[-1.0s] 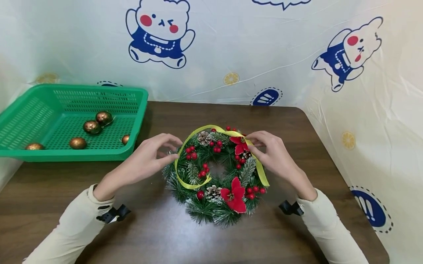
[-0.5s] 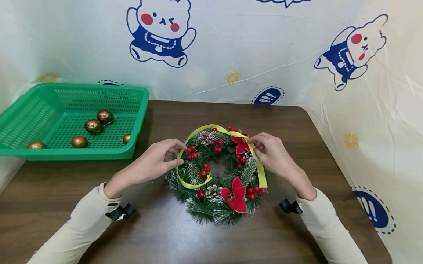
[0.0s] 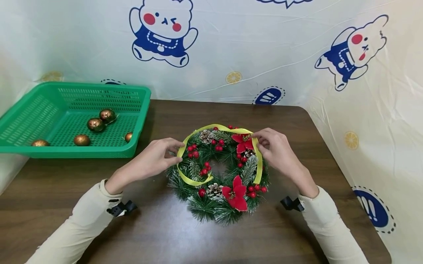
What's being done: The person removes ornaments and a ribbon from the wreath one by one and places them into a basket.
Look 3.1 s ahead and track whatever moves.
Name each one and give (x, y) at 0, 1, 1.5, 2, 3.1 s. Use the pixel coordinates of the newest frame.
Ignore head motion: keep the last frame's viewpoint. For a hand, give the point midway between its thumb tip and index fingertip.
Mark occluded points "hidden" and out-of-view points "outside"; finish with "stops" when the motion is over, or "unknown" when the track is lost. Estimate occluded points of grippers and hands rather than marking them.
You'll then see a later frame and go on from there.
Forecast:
yellow satin ribbon: (225, 128) (220, 128) (214, 122) (188, 114) (111, 98)
left hand: (177, 153) (170, 141) (160, 134) (131, 126) (56, 105)
right hand: (249, 141) (254, 130) (246, 124) (222, 115) (150, 95)

